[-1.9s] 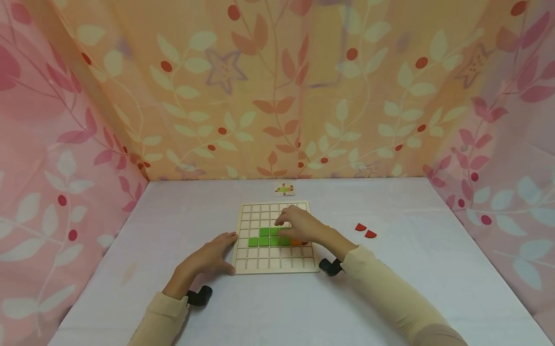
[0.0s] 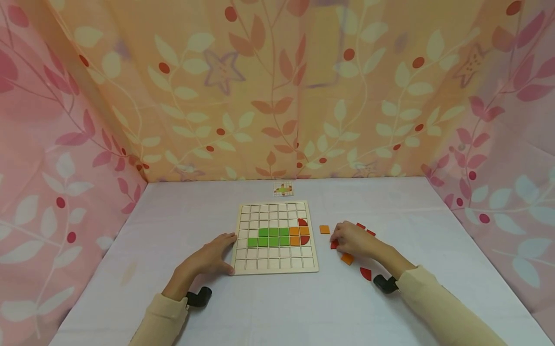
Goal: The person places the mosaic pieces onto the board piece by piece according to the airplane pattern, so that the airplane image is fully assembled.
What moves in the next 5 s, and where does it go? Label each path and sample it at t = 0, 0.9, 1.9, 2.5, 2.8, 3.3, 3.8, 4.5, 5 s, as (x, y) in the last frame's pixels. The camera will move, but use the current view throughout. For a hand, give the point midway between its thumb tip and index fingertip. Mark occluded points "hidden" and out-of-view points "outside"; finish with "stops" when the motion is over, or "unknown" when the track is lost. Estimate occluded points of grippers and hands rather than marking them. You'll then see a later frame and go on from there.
red quarter-circle tile: (334, 244) (334, 244) (330, 237) (306, 230) (294, 228) (282, 225) (268, 226) (253, 230) (252, 233)
right hand: (334, 249) (333, 249) (327, 243) (303, 233) (293, 231) (279, 228) (265, 230) (250, 234) (250, 236)

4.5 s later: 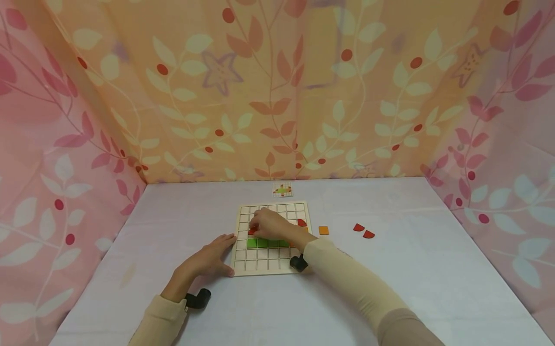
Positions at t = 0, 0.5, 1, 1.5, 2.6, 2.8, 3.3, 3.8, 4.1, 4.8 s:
right hand: (249, 235) (249, 237) (249, 236) (262, 230) (322, 246) (334, 256) (358, 279) (372, 284) (375, 285) (373, 279)

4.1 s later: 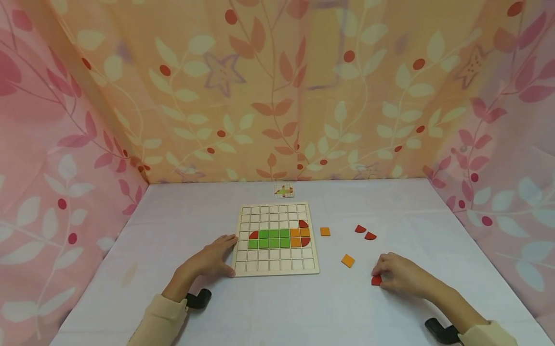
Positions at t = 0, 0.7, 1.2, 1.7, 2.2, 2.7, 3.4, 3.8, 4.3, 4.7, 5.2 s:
red quarter-circle tile: (376, 280) (375, 277) (365, 256) (355, 239) (346, 230) (332, 225) (297, 222) (274, 228) (253, 236) (246, 241) (243, 244)
right hand: (377, 286) (375, 281) (366, 260) (356, 243) (347, 234) (331, 229) (295, 226) (273, 232) (251, 239) (243, 244) (241, 246)

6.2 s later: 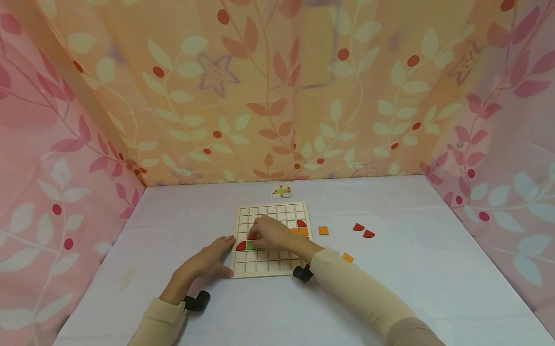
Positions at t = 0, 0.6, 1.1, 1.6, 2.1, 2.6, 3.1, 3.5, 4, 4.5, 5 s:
orange square tile: (323, 231) hidden hidden (322, 230) (322, 231) (322, 230) (323, 230) (322, 230) (320, 226) (312, 219) (296, 217)
right hand: (249, 242) (282, 232) (305, 228) (319, 232) (322, 234) (321, 234) (321, 234) (321, 234) (319, 229) (310, 222) (294, 219)

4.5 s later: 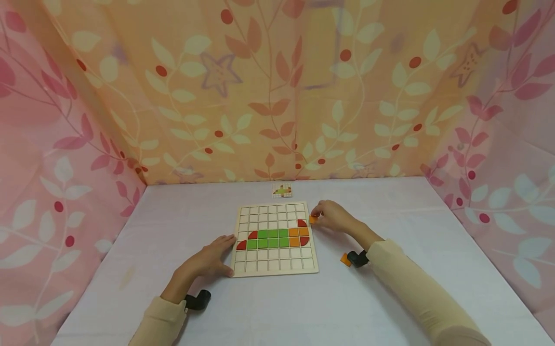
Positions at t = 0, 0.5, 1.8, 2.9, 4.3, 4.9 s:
orange square tile: (313, 219) (296, 216) (272, 223) stops
right hand: (311, 222) (294, 219) (269, 226) (271, 225) (352, 230) (360, 230)

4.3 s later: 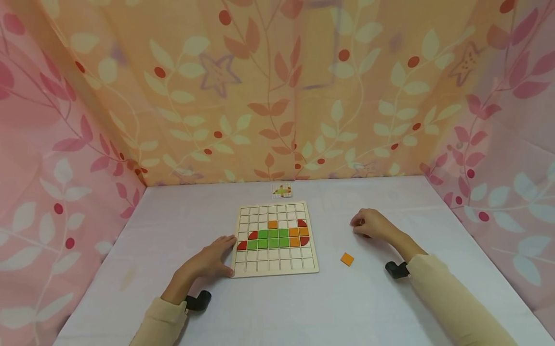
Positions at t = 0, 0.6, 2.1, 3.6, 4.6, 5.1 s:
red quarter-circle tile: (357, 226) (361, 226) (386, 228) (379, 226) (336, 213) (315, 208)
right hand: (352, 229) (360, 229) (386, 230) (379, 229) (335, 216) (313, 211)

